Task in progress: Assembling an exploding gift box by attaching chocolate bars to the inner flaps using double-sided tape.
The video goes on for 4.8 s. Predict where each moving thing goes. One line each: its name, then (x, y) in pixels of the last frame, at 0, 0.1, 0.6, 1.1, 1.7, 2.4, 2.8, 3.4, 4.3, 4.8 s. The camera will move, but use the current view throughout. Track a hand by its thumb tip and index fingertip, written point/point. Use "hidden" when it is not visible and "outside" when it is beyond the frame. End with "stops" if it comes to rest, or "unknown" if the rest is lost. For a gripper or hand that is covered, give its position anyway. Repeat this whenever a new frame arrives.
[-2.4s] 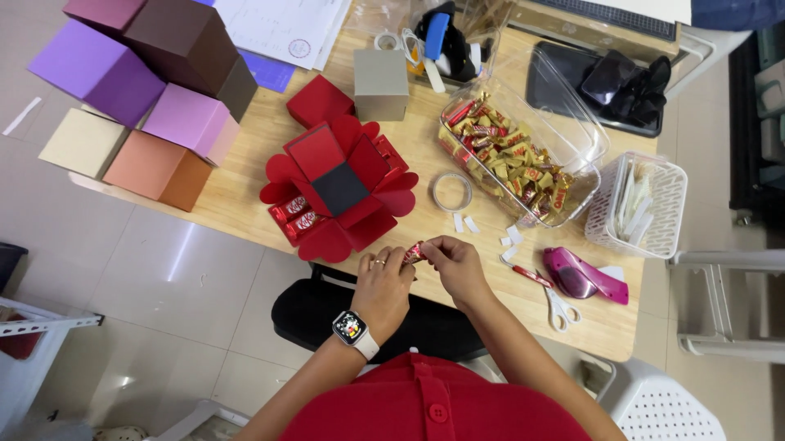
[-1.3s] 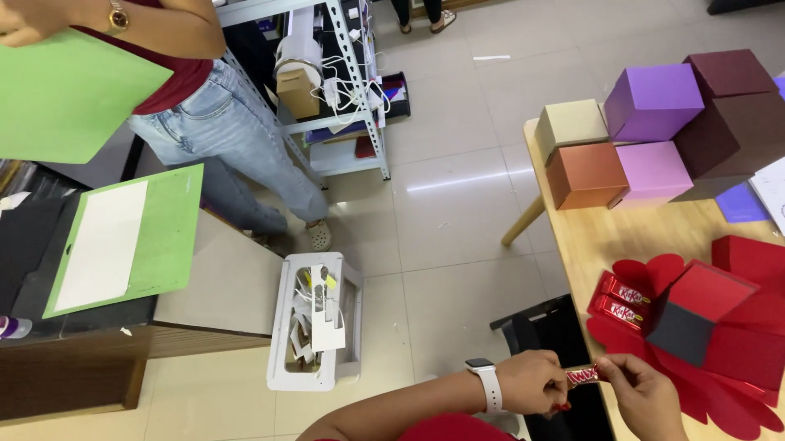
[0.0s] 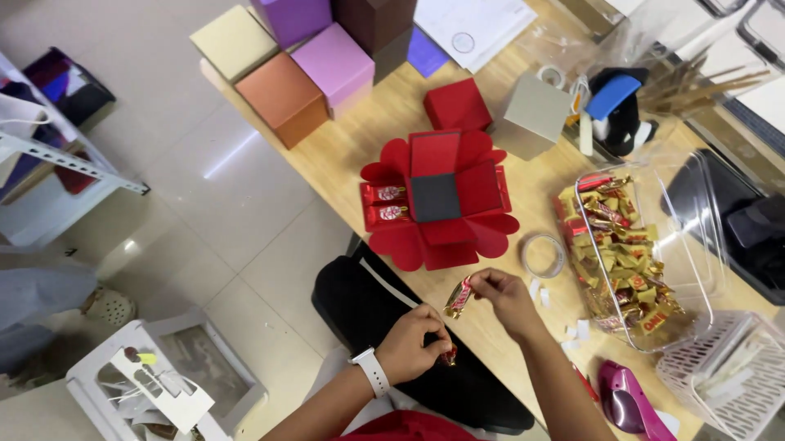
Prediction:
red and gold wrapped chocolate: (460, 296) (475, 293) (453, 271) (436, 252) stops
red and gold wrapped chocolate: (449, 355) (449, 351) (452, 324) (448, 319) (449, 320) (454, 306) (453, 310) (449, 310) (448, 292) (448, 284)
left hand: (451, 343)/(448, 347) (451, 343)/(448, 346) (454, 315)/(452, 317) (454, 314)/(446, 319) (458, 308)/(451, 311) (457, 301)/(451, 312) (455, 303)/(456, 306) (443, 312)/(450, 305) (445, 276)/(443, 275) (447, 269)/(445, 270)
right hand: (471, 281)/(469, 287) (480, 273)/(476, 278) (448, 251)/(449, 256) (432, 234)/(433, 237) (430, 232)/(432, 234) (427, 231)/(431, 235) (430, 233)/(431, 234) (430, 231)/(432, 229) (458, 280)/(452, 283) (454, 298)/(452, 299)

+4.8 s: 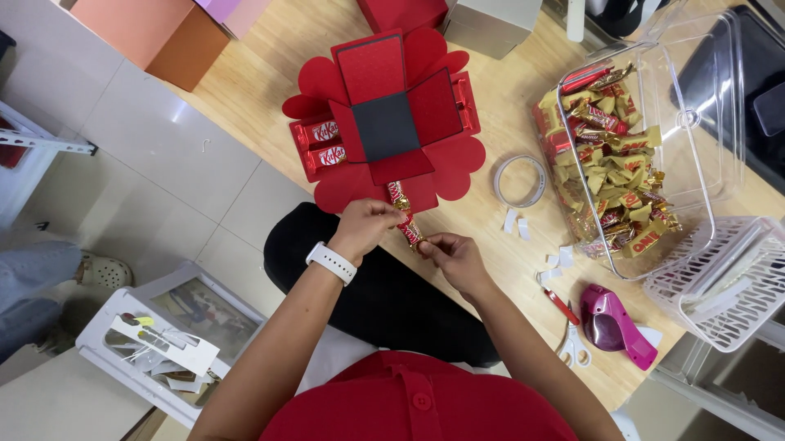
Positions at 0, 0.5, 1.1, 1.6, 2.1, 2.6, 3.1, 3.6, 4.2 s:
red and gold wrapped chocolate: (411, 232) (419, 202) (414, 185) stops
left hand: (407, 217)/(405, 217) (392, 205)/(400, 171) (394, 201)/(394, 162) (399, 203)/(398, 172) (398, 203)/(403, 171) (403, 215)/(419, 178) (407, 222)/(417, 180) (390, 246)/(391, 194) (409, 245)/(403, 185)
right hand: (420, 245)/(418, 245) (427, 221)/(427, 223) (420, 202)/(418, 204) (420, 200)/(418, 203) (419, 199)/(416, 202) (422, 201)/(419, 204) (422, 203)/(421, 208) (431, 212)/(435, 203) (401, 220)/(406, 182)

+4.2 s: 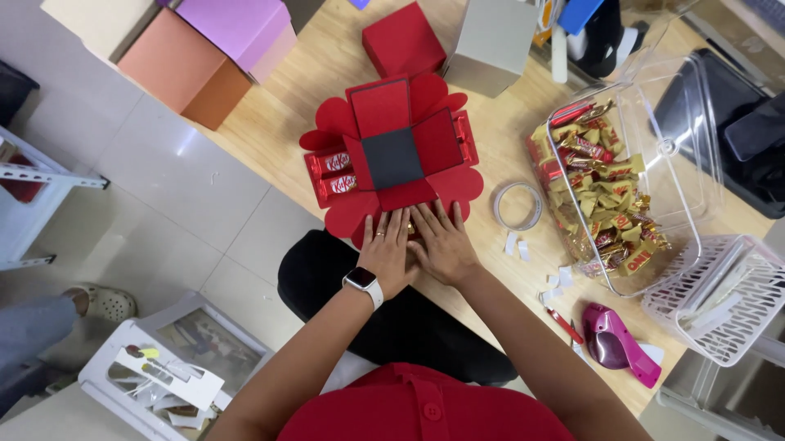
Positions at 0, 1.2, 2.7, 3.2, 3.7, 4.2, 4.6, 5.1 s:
red and gold wrapped chocolate: hidden hidden hidden hidden (637, 166) (562, 236) (554, 255) (564, 282)
red and gold wrapped chocolate: hidden hidden hidden hidden (667, 194) (578, 261) (590, 292) (570, 296)
left hand: (415, 266)/(408, 210) (331, 249)/(288, 238) (495, 154)/(508, 134) (572, 165)/(582, 139) (637, 190)/(622, 179) (568, 258)/(565, 236) (531, 254)/(555, 223) (546, 283)/(572, 247)
right hand: (408, 243)/(411, 207) (462, 225)/(461, 211) (522, 331)/(520, 329) (533, 323)/(529, 337) (531, 323)/(525, 330) (546, 264)/(543, 258) (588, 290)/(581, 291) (567, 286)/(563, 285)

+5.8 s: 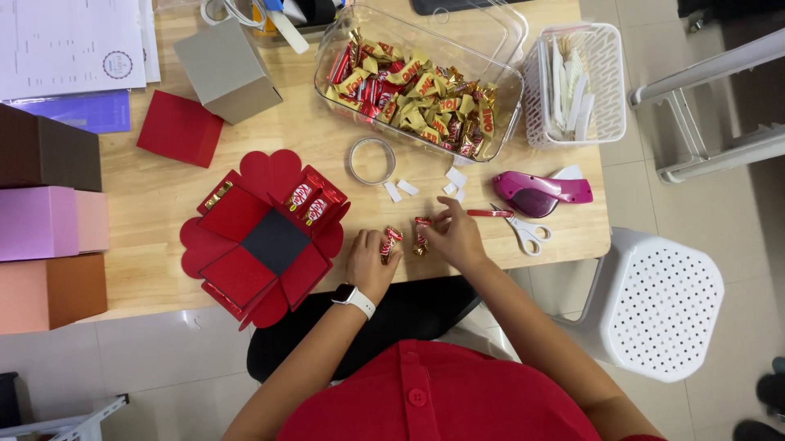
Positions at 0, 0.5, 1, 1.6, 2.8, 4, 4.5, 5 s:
roll of double-sided tape: (370, 160) (370, 160) (371, 156) (374, 162) (405, 281) (373, 334) (381, 346) (376, 345)
white-handled scissors: (524, 230) (524, 230) (524, 230) (518, 229) (455, 248) (445, 293) (431, 322) (430, 320)
left hand: (399, 255)/(383, 242) (393, 242)/(387, 234) (375, 189)/(376, 193) (373, 184)/(387, 164) (395, 286)/(400, 261) (377, 314)/(377, 278) (386, 322)/(390, 283) (384, 323)/(389, 280)
right hand: (418, 229)/(436, 202) (422, 240)/(427, 218) (460, 248)/(463, 226) (527, 245)/(529, 229) (418, 269)/(430, 247) (444, 305)/(435, 285) (438, 343)/(420, 321) (436, 339)/(418, 316)

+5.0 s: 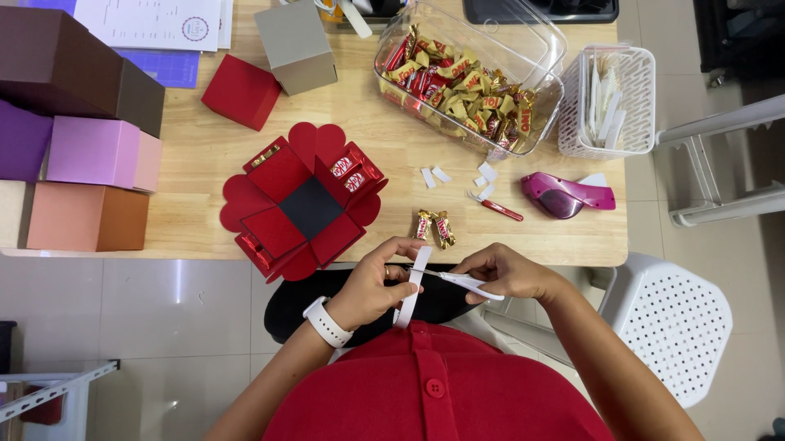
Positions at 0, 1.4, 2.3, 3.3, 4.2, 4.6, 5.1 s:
roll of double-sided tape: (407, 300) (412, 301) (410, 191) (382, 132) stops
white-handled scissors: (461, 282) (467, 291) (518, 244) (527, 221) stops
small white piece of tape: hidden (431, 237) (468, 212) (444, 205) (421, 230) stops
left hand: (414, 285)/(423, 245) (421, 288)/(430, 230) (426, 225)/(474, 217) (440, 236)/(412, 181) (418, 242)/(409, 206) stops
right hand: (463, 305)/(446, 285) (465, 316)/(453, 295) (525, 262)/(519, 245) (453, 208)/(448, 212) (429, 223)/(431, 222) (427, 224)/(428, 223) (422, 225)/(430, 224)

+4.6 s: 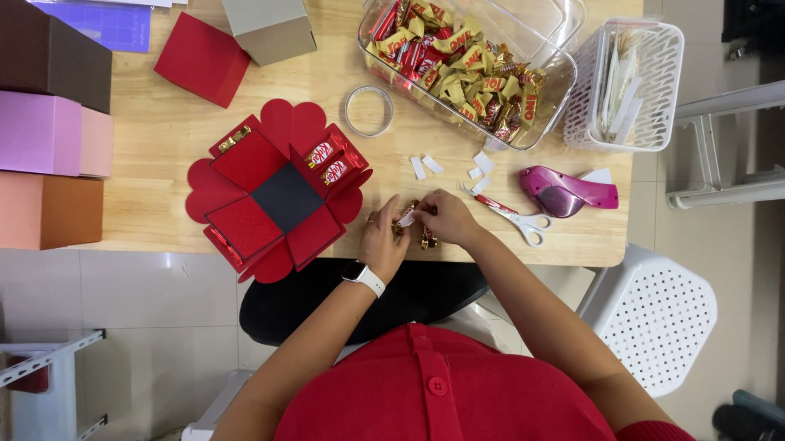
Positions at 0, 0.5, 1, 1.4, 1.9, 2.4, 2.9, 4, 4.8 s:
small white piece of tape: hidden hidden hidden hidden (417, 193) (461, 214) (433, 228) (431, 227) (438, 231)
left hand: (405, 232)/(397, 196) (405, 234)/(398, 196) (403, 235)/(399, 196) (405, 231)/(398, 194) (420, 237)/(410, 190) (433, 246)/(429, 226) (428, 240)/(429, 223) (429, 239)/(432, 231) (443, 241)/(436, 223)
right hand: (415, 214)/(417, 212) (410, 216)/(419, 214) (409, 219)/(423, 213) (418, 202)/(424, 200) (429, 201)/(418, 206) (471, 219)/(476, 213) (445, 224)/(448, 224) (439, 225)/(454, 220) (513, 225)/(516, 213)

